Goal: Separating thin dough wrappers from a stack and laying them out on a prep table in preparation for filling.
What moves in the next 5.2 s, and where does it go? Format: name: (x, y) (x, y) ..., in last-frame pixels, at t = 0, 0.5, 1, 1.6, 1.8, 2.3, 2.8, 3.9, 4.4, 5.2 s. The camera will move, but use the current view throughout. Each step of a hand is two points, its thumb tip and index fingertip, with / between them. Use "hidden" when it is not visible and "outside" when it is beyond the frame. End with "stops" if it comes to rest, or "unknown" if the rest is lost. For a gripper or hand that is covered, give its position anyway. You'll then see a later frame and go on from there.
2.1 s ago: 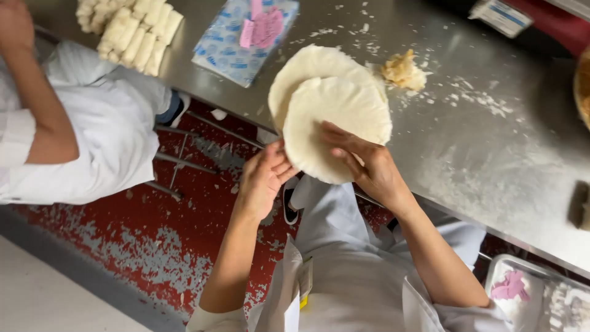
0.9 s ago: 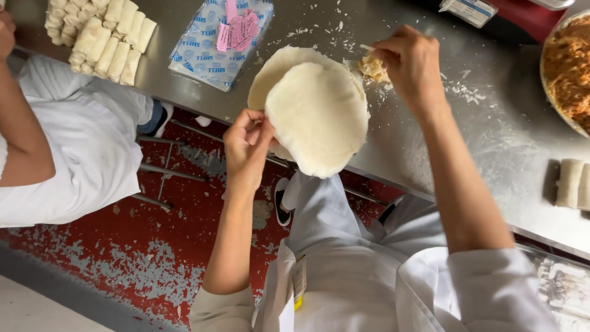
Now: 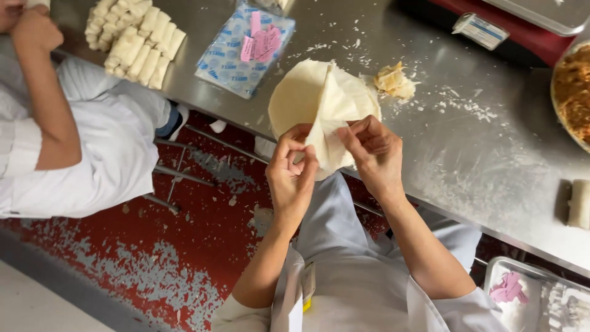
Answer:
thin round dough wrapper: (343, 115) (320, 107) (332, 134) (353, 128) (409, 118) (526, 115) (453, 155) (446, 160) stops
thin round dough wrapper: hidden hidden hidden hidden hidden (353, 128) (341, 123) (339, 116) (341, 118) (337, 130)
left hand: (314, 149)/(310, 152) (299, 164)/(283, 137) (303, 154)/(293, 119) (323, 119)/(325, 102) (317, 121)/(318, 103) (325, 113)/(320, 108) (291, 127)/(283, 105) (328, 150)/(316, 147) (318, 154)/(317, 154) (306, 146)/(293, 139)
right hand: (342, 131)/(344, 139) (318, 157)/(319, 164) (343, 134)/(339, 125) (346, 106)/(362, 112) (417, 97)/(435, 119) (572, 98)/(585, 88) (484, 135)/(481, 142) (323, 145)/(321, 148) (321, 157)/(323, 145) (341, 126)/(345, 122)

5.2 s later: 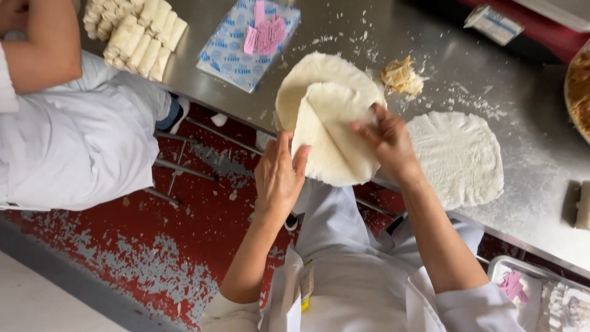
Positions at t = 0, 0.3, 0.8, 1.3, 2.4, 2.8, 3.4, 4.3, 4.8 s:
thin round dough wrapper: (341, 129) (369, 121) (431, 57) (341, 107) (364, 130) (372, 137) (366, 133) (379, 111) (381, 101)
thin round dough wrapper: (321, 146) (329, 134) (329, 114) (304, 101) stops
left hand: (309, 145)/(296, 138) (320, 105)/(310, 96) (358, 125)/(355, 88) (283, 136)/(301, 118) (342, 159)/(346, 155) (354, 165)/(355, 160) (348, 155)/(352, 154) (356, 132)/(345, 125) (357, 141)/(348, 129)
right hand: (345, 126)/(350, 121) (388, 109)/(391, 118) (484, 45)/(476, 34) (329, 130)/(322, 110) (348, 169)/(353, 160) (361, 174)/(364, 169) (385, 151)/(379, 158) (377, 127)/(370, 128) (365, 122)/(363, 126)

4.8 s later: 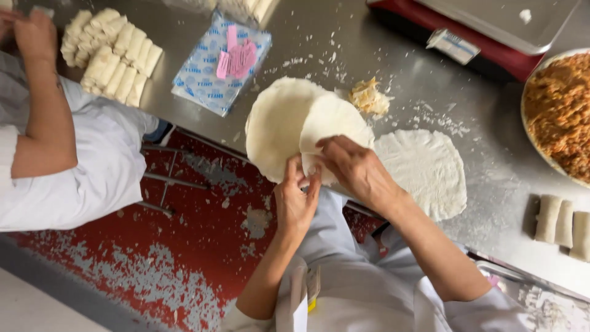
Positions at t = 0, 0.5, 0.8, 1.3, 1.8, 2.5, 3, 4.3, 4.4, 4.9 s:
thin round dough wrapper: (336, 134) (343, 148) (348, 156) (370, 159) (489, 158) (415, 177) stops
thin round dough wrapper: hidden hidden hidden (327, 162) (328, 150) (322, 150) (316, 149) (310, 141) (314, 142) (316, 143)
left hand: (317, 170)/(309, 159) (307, 172)/(307, 150) (309, 158)/(307, 141) (308, 140)/(315, 144) (297, 130)/(295, 139) (272, 170)/(269, 147) (288, 200)/(281, 178) (280, 175)/(285, 169) (286, 176)/(287, 171) (292, 172)/(293, 168)
right hand: (321, 155)/(319, 159) (331, 163)/(330, 155) (353, 145)/(352, 147) (371, 138)/(386, 162) (493, 146)/(503, 174) (432, 146)/(451, 112) (310, 196)/(309, 191) (291, 178)/(289, 175) (296, 172)/(292, 172) (301, 167)/(299, 167)

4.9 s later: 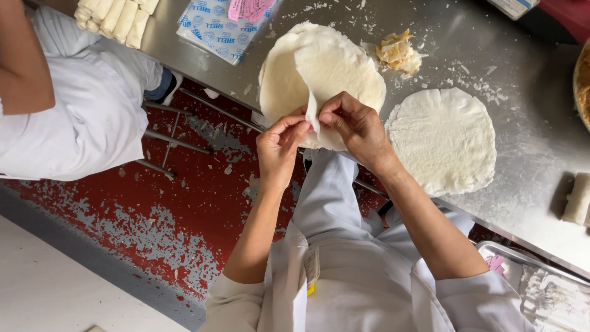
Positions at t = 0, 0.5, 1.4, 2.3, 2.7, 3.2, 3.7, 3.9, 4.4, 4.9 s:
thin round dough wrapper: (341, 90) (341, 94) (342, 114) (419, 139) (451, 141) (501, 141) outside (558, 127) (440, 139) (438, 142)
thin round dough wrapper: hidden hidden hidden (393, 155) (437, 144) (451, 137) (458, 136) (458, 136) hidden hidden
left hand: (310, 123)/(311, 120) (309, 122)/(314, 120) (298, 135)/(297, 112) (363, 106)/(369, 89) (424, 111)/(439, 84) (470, 151)/(471, 108) (475, 165)/(477, 115) (468, 122)/(453, 76) (413, 123)/(442, 87) (458, 181)/(476, 149)
right hand: (321, 118)/(318, 117) (323, 122)/(322, 124) (357, 109)/(348, 103) (488, 116)/(488, 120) (501, 119)/(499, 130) (541, 93)/(539, 104) outside (578, 84)/(558, 97) (487, 147)/(524, 107) (464, 103)/(470, 104)

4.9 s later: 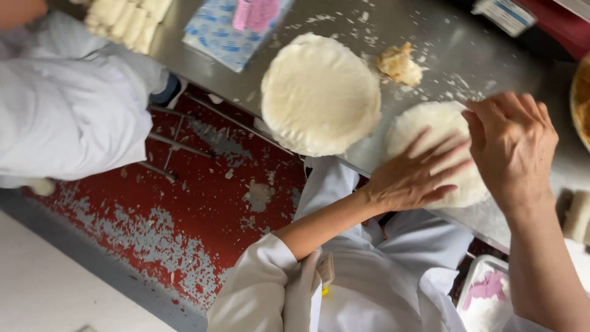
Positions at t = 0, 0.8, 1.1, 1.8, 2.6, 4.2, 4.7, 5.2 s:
thin round dough wrapper: (321, 95) (325, 84) (332, 91) stops
left hand: (451, 189)/(469, 157) (252, 134)/(258, 123) (255, 158)/(243, 132) (242, 107)/(245, 83) (350, 60)/(359, 40) outside outside outside
right hand: (458, 112)/(464, 112) (276, 172)/(265, 132) (307, 139)/(302, 114) (360, 68)/(360, 53) (431, 143)/(429, 131) outside outside outside

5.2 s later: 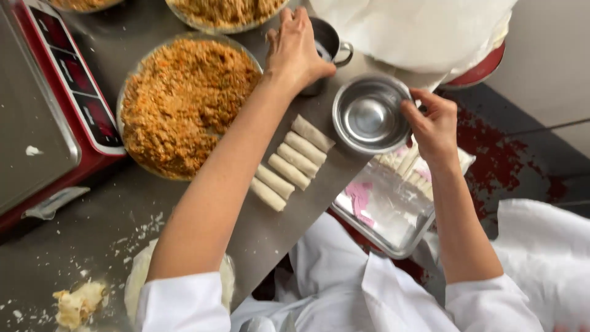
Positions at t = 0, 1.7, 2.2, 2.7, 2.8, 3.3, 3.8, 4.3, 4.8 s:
metal mug: (316, 53) (4, 275) outside outside outside stops
small steel bowl: (372, 114) outside (11, 304) outside stops
left hand: (335, 66)/(303, 15) (33, 265)/outside unknown
right hand: (402, 96)/(398, 90) (62, 250)/(63, 240) (70, 229)/(87, 235) (68, 286)/(47, 287) (56, 308)/(85, 316) outside outside outside outside

